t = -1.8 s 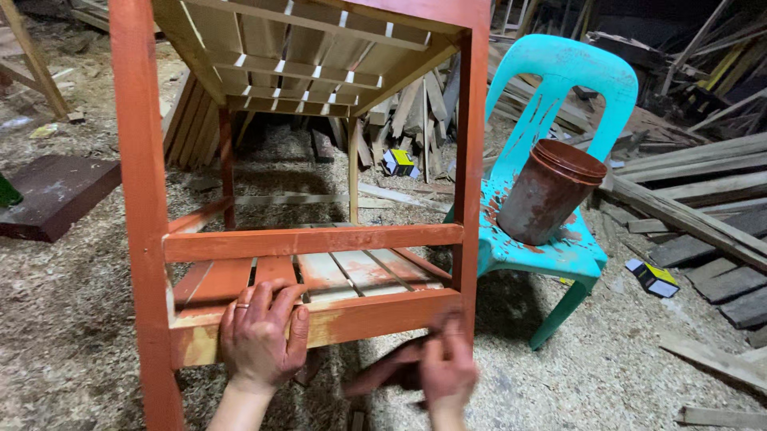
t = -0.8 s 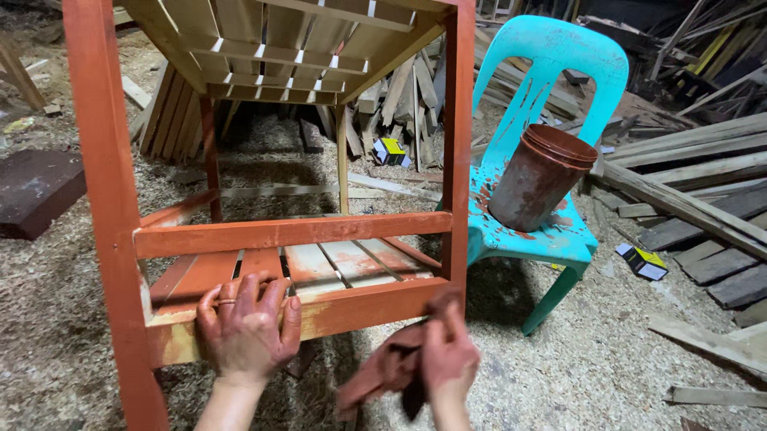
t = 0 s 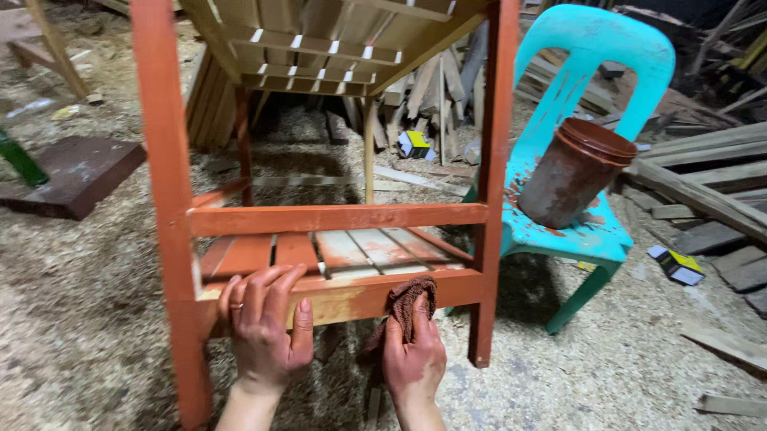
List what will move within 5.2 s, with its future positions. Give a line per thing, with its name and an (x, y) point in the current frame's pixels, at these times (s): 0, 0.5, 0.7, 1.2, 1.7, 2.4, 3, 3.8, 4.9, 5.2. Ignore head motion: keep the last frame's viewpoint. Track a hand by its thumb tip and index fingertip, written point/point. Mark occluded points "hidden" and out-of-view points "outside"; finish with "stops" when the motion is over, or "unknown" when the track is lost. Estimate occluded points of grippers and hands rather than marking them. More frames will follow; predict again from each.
reddish-brown stained rag: (404, 311) (291, 323) (223, 336) (345, 341) (225, 351) (284, 384) (465, 331) (211, 331) (240, 337) (223, 339)
left hand: (305, 299)/(299, 267) (217, 331)/(199, 301) (160, 346)/(152, 315) (227, 327)/(198, 302) (171, 350)/(197, 303) (175, 348)/(188, 305) (176, 349)/(183, 305) (171, 354)/(187, 305) (161, 370)/(149, 310) (175, 363)/(166, 306)
right hand: (395, 321)/(424, 293) (279, 348)/(310, 299) (215, 370)/(241, 314) (351, 344)/(359, 302) (234, 380)/(239, 338) (291, 361)/(299, 319) (477, 314)/(491, 295) (207, 367)/(216, 318) (236, 366)/(250, 316) (233, 367)/(234, 325)

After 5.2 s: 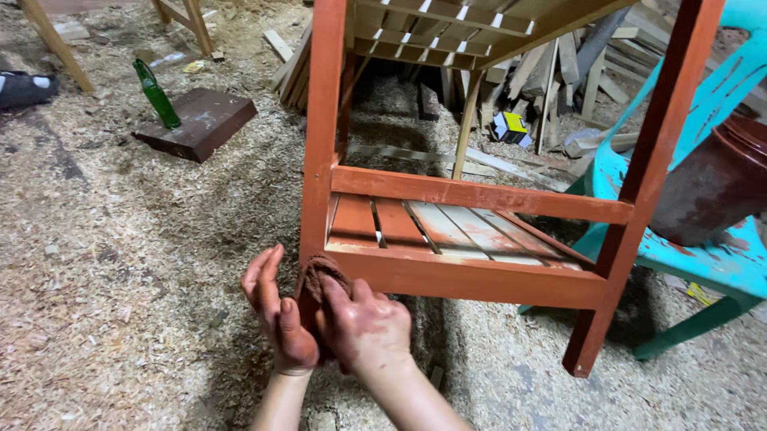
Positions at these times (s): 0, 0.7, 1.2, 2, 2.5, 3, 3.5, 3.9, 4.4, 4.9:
reddish-brown stained rag: (315, 287) (464, 324) (531, 338) (434, 303) (331, 282) (358, 394) (331, 377) (325, 364) (352, 413) (329, 280)
left hand: (285, 300)/(277, 248) (423, 311)/(415, 271) (448, 328)/(443, 287) (375, 318)/(366, 274) (295, 316)/(282, 264) (299, 308)/(291, 282) (299, 319)/(300, 293) (298, 322)/(298, 292) (293, 308)/(282, 280) (294, 247)/(303, 218)
right hand: (321, 314)/(326, 278) (474, 316)/(485, 284) (551, 313)/(576, 297) (425, 309)/(457, 275) (317, 304)/(342, 260) (350, 338)/(348, 302) (328, 316)/(324, 300) (326, 314)/(327, 310) (355, 381)/(353, 367) (317, 229)/(320, 225)

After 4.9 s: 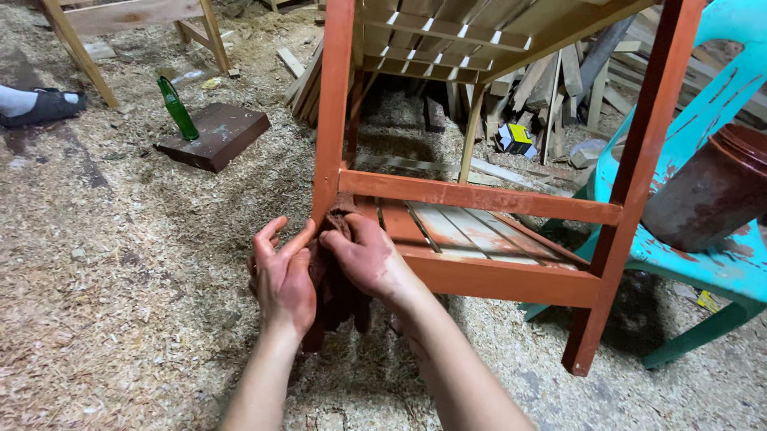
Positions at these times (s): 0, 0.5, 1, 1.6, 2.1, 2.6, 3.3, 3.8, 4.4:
reddish-brown stained rag: (337, 281) (344, 271) (350, 271) (374, 306) (361, 279) (383, 302) (397, 290) (381, 303) (384, 302)
left hand: (304, 249)/(312, 222) (308, 246)/(314, 223) (316, 248)/(320, 220) (312, 256)/(328, 229) (320, 264)/(329, 238) (326, 272)/(334, 232) (318, 271)/(327, 234) (329, 276)/(328, 239) (319, 279)/(329, 241)
right hand: (326, 232)/(328, 228) (342, 215)/(337, 227) (345, 220)/(342, 227) (333, 270)/(346, 255) (348, 228)/(353, 227) (347, 267)/(364, 246) (354, 264)/(367, 239) (365, 268)/(360, 247) (369, 271)/(348, 250)

